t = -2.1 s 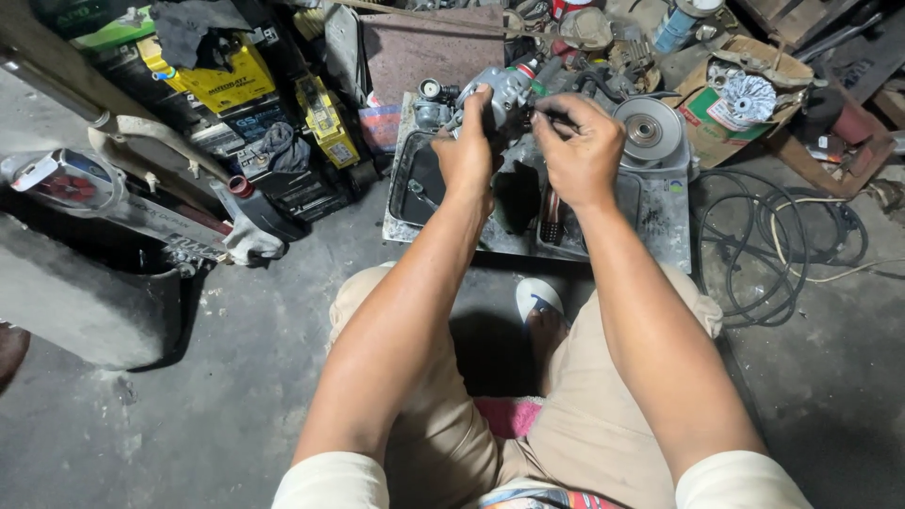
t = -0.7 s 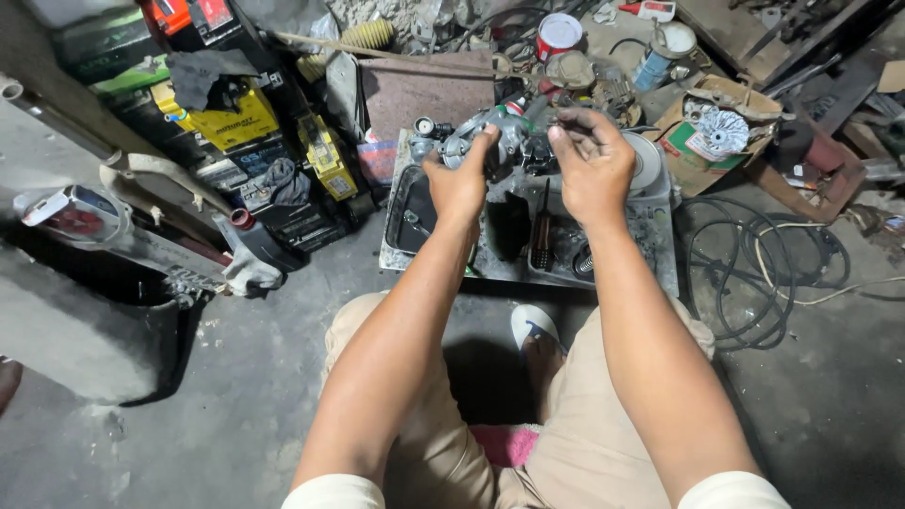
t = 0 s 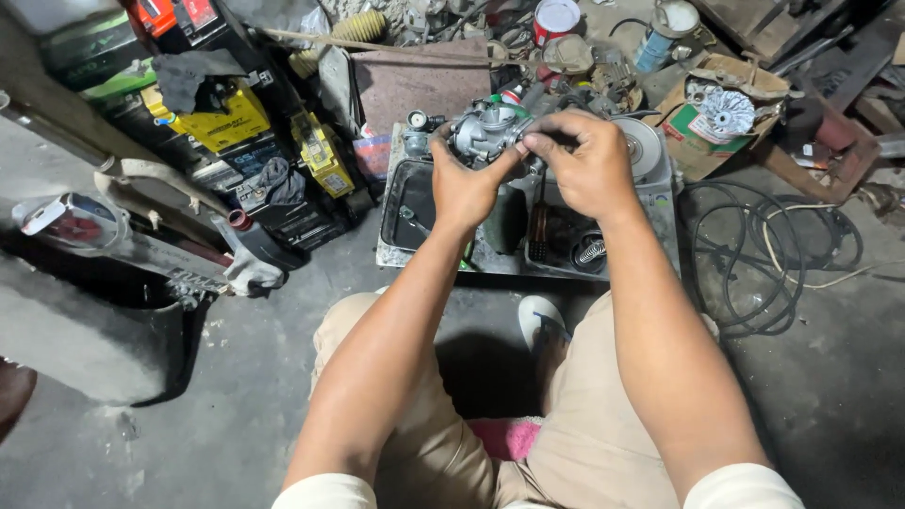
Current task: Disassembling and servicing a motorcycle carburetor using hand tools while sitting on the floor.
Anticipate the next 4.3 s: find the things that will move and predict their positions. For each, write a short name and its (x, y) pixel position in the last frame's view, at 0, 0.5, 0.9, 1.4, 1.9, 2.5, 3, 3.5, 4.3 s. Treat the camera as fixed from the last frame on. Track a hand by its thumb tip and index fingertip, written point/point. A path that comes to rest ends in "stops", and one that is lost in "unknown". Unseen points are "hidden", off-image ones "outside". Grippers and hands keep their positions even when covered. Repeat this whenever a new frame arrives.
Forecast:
silver carburetor body: (491, 133) (502, 138) (501, 140) (495, 137) (482, 133) (485, 125) (477, 122) (440, 133) (421, 142)
screwdriver with stars-and-stripes handle: (537, 226) (537, 226) (537, 226) (537, 226) (537, 226) (537, 226) (529, 232) (540, 151) (466, 157)
left hand: (517, 142)/(461, 137) (517, 156)/(473, 137) (512, 156)/(484, 139) (503, 147)/(494, 136) (490, 140)/(454, 139) (461, 128)/(468, 140) (441, 126)/(463, 129) (445, 132)/(419, 144) (462, 141)/(397, 151)
right hand: (538, 124)/(544, 116) (526, 134)/(534, 126) (521, 144)/(524, 138) (529, 134)/(531, 116) (513, 117)/(517, 104) (537, 211)/(543, 219) (535, 222)/(549, 231) (564, 143)/(568, 120) (525, 163)/(524, 127)

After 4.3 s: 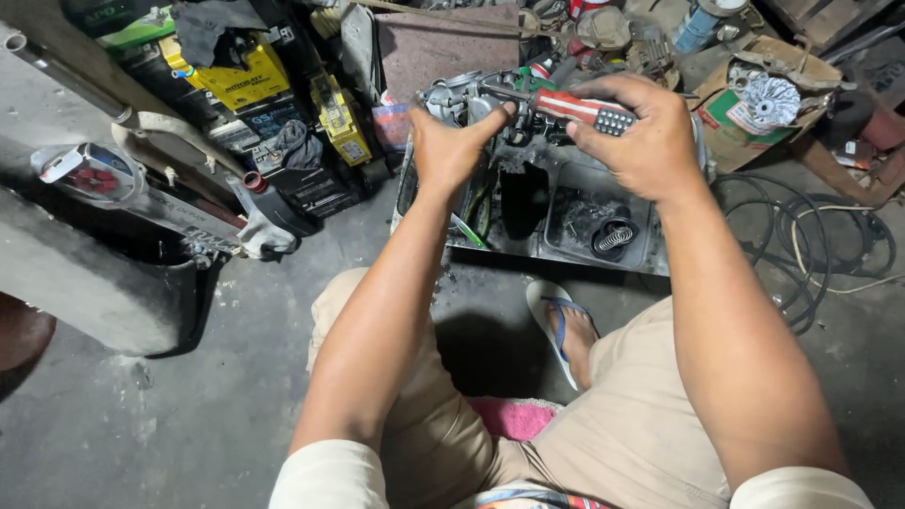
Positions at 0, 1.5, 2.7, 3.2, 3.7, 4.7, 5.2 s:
silver carburetor body: (461, 107) (451, 105) (449, 90) (452, 91) (451, 92) (432, 81) (429, 81)
screwdriver with stars-and-stripes handle: (573, 109) (581, 100) (586, 106) (575, 112) (567, 121) (558, 119) (554, 116)
left hand: (506, 108)/(433, 117) (499, 116)/(415, 110) (469, 84)/(413, 103) (476, 87)/(423, 100) (493, 100)/(419, 87) (473, 93)/(377, 74) (470, 93)/(395, 77)
right hand: (576, 136)/(579, 95) (610, 74)/(612, 105) (609, 117)/(623, 85) (595, 122)/(611, 90) (596, 91)/(604, 116) (603, 77)/(586, 129) (574, 117)/(588, 101)

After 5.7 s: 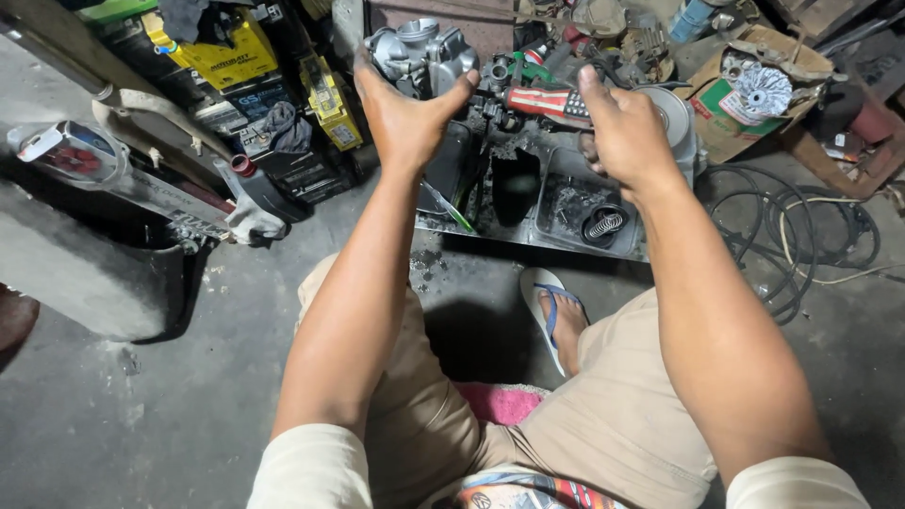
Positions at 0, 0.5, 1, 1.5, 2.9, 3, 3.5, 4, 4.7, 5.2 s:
silver carburetor body: (423, 62) (417, 50) (422, 52) (436, 63) (509, 98) (522, 102) (540, 68) (539, 67) (520, 117) (516, 132)
screwdriver with stars-and-stripes handle: (543, 103) (545, 96) (543, 109) (501, 170) (489, 200) stops
left hand: (469, 78)/(366, 44) (467, 74)/(353, 40) (473, 87)/(362, 30) (422, 56)/(427, 62) (519, 166)/(480, 30) (514, 171)/(515, 40) (536, 155)/(453, 13) (480, 95)/(490, 85) (495, 97)/(470, 117) (480, 119)/(458, 134)
right hand: (588, 72)/(574, 123) (573, 103)/(580, 94) (573, 95)/(564, 122) (503, 171)/(531, 187) (545, 101)/(541, 72) (532, 125)/(542, 82) (529, 141)/(577, 50) (517, 141)/(577, 45) (512, 136)/(547, 122) (520, 171)/(541, 117)

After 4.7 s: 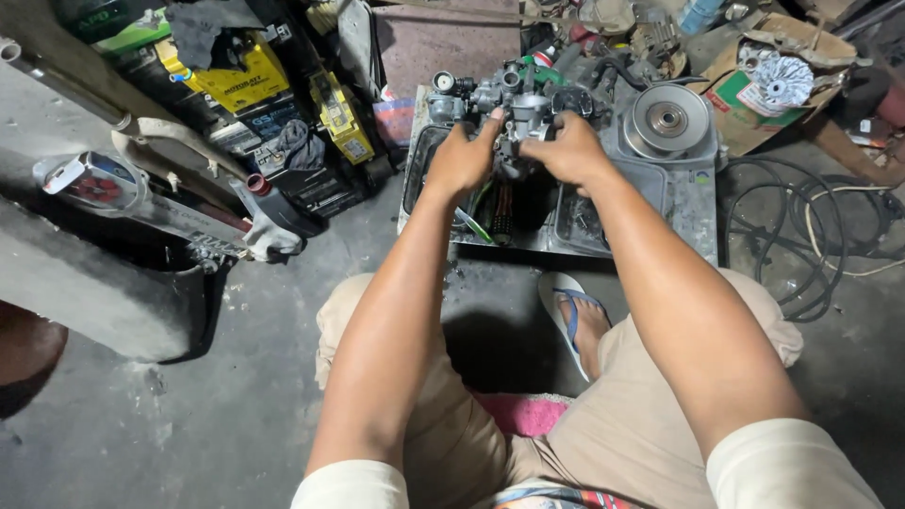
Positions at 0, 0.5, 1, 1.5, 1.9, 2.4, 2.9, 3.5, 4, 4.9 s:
silver carburetor body: (523, 130) (520, 144) (505, 162) (498, 158) (510, 154) (505, 148) (500, 155) (501, 150) (487, 164) (487, 164)
black round diaphragm with slide: hidden hidden hidden hidden hidden hidden hidden (569, 109) (455, 121) (412, 120)
green-handled toothbrush: (474, 226) (474, 226) (474, 226) (474, 226) (474, 226) (474, 226) (474, 226) (474, 226) (474, 226) (475, 172)
left hand: (498, 113)/(473, 132) (483, 133)/(462, 148) (493, 176)/(483, 180) (457, 131)/(448, 138) (463, 127)/(455, 136) (504, 137)/(489, 135) (503, 140)/(488, 136) (524, 172)/(498, 120) (456, 154)/(445, 140) (405, 151)/(398, 133)
right hand: (516, 149)/(551, 132) (525, 182)/(545, 128) (523, 196)/(525, 146) (522, 198)/(516, 142) (569, 143)/(579, 125) (593, 196)/(617, 191) (605, 215)/(621, 209) (582, 103)/(584, 101) (481, 82)/(471, 103) (478, 190)/(487, 177)

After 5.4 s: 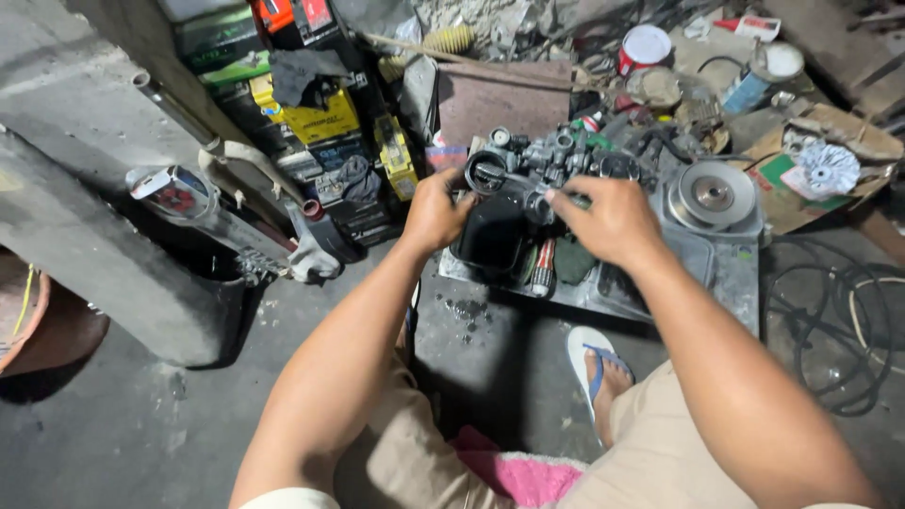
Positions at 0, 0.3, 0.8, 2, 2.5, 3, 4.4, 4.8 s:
black round diaphragm with slide: (485, 173) (484, 166) (487, 158) (488, 155) (480, 144) (481, 145) (500, 173) (502, 173)
left hand: (476, 197)/(472, 185) (475, 192)/(473, 178) (482, 183)/(480, 174) (484, 178)/(477, 161) (475, 166)/(472, 153) (474, 167)/(472, 156) (480, 193)/(485, 165) (485, 191)/(481, 160)

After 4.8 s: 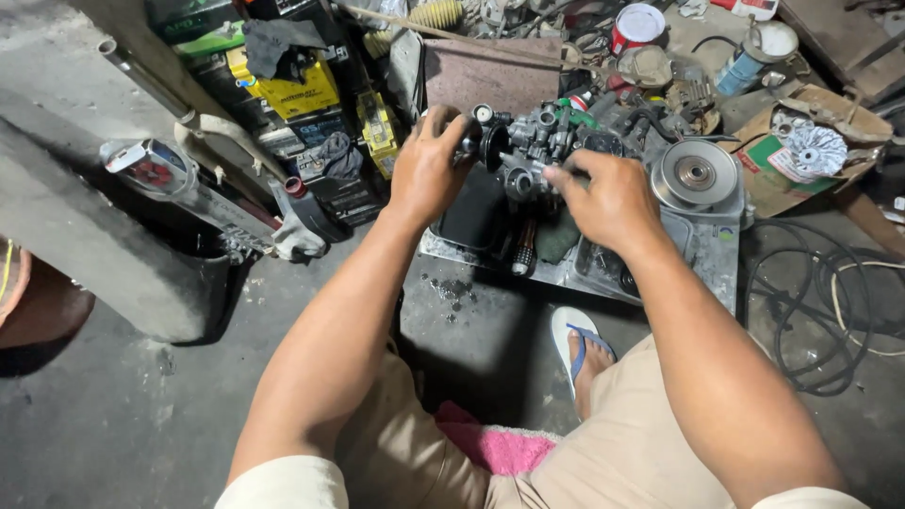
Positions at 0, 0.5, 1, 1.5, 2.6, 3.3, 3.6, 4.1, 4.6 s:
black round diaphragm with slide: (491, 144) (488, 138) (473, 120) (460, 110) (474, 131) (472, 123) (478, 127) (476, 127) (483, 133)
green-handled toothbrush: (540, 168) (539, 167) (532, 147) (528, 148) (530, 166) (534, 151) (526, 154) (524, 162) (543, 153)
left hand: (473, 163)/(469, 129) (464, 158)/(469, 124) (459, 148)/(455, 125) (450, 136)/(444, 110) (463, 151)/(456, 127) (463, 153)/(464, 139) (470, 156)/(471, 136) (466, 156)/(466, 137) (464, 157)/(468, 149)
right hand: (557, 178)/(569, 185) (542, 176)/(558, 180) (549, 164)/(558, 151) (547, 166)/(559, 156) (545, 178)/(562, 175) (552, 168)/(561, 160) (545, 169)/(554, 171) (541, 177)/(549, 175) (562, 164)/(578, 152)

